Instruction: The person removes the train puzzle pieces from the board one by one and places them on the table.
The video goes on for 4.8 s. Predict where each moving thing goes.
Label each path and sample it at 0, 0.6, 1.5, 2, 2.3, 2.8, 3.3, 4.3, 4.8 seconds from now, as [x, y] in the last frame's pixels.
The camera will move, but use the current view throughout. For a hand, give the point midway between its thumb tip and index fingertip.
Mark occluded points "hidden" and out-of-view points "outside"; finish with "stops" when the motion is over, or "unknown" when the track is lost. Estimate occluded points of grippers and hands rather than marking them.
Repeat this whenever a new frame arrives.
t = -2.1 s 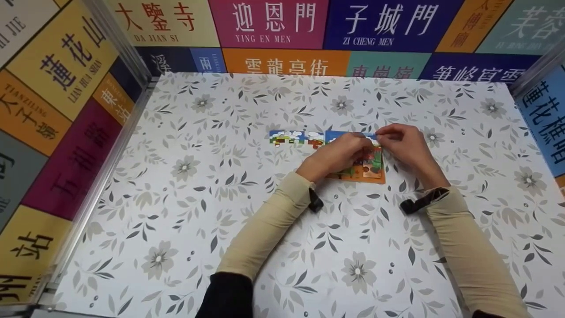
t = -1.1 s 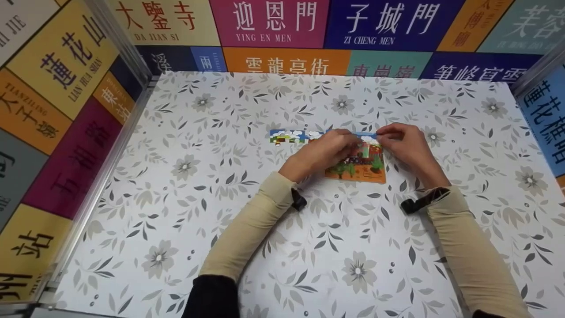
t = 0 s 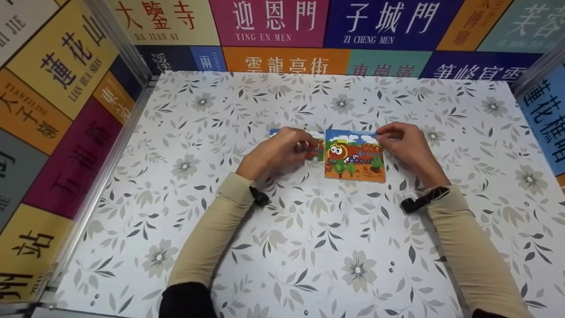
left hand: [321, 149] [321, 153] [353, 156] [363, 156] [363, 156] [364, 155] [361, 146] stops

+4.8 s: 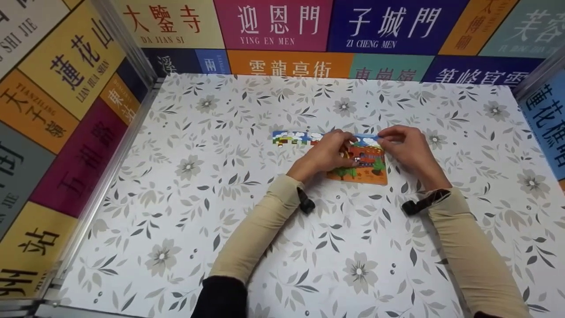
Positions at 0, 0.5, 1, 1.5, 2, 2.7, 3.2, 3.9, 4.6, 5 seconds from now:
puzzle piece with red train body and wheels: [355, 155] [355, 155] [356, 155] [356, 155] [356, 155] [350, 150] [326, 139] [300, 149] [299, 156] [298, 156]
left hand: [363, 149] [360, 147] [362, 147] [363, 148] [362, 151] [354, 141] [328, 134] [303, 144] [302, 155] [301, 153]

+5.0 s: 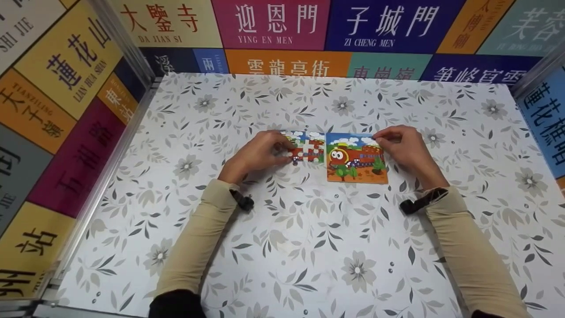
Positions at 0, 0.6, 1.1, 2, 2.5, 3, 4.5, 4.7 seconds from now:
puzzle piece with cartoon train face: [337, 156] [337, 156] [337, 156] [337, 156] [338, 155] [338, 155] [321, 142] [313, 141]
left hand: [299, 152] [304, 150] [329, 154] [342, 152] [344, 150] [343, 151] [325, 138] [318, 137]

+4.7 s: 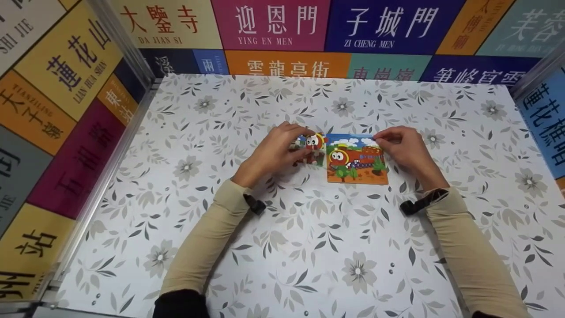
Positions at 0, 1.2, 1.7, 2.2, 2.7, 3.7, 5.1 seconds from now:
puzzle piece with cartoon train face: [313, 142] [282, 151] [278, 154] stops
left hand: [318, 138] [284, 148] [281, 152] [283, 150] [326, 162] [375, 170] [379, 171]

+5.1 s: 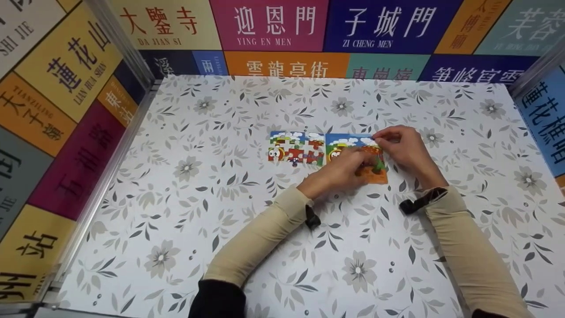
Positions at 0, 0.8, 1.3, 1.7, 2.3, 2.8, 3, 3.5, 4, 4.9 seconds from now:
orange corner puzzle piece with cactus: [377, 172] [377, 170] [376, 169] [375, 168] [372, 166] [359, 157] [342, 153] [324, 156] [312, 173] [314, 176]
left hand: [379, 170] [379, 162] [378, 162] [379, 160] [378, 160] [365, 148] [353, 147] [327, 152] [315, 170] [318, 175]

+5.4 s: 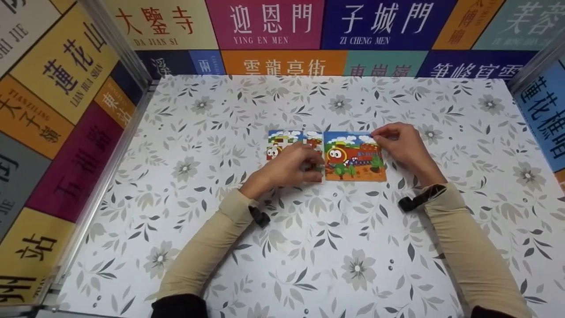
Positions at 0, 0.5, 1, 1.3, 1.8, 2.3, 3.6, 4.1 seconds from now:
orange edge puzzle piece with desert ground: [355, 172] [355, 172] [356, 171] [356, 171] [355, 171] [355, 170] [321, 158] [299, 165]
left hand: [329, 169] [358, 167] [361, 166] [361, 163] [360, 166] [361, 167] [323, 152] [303, 161]

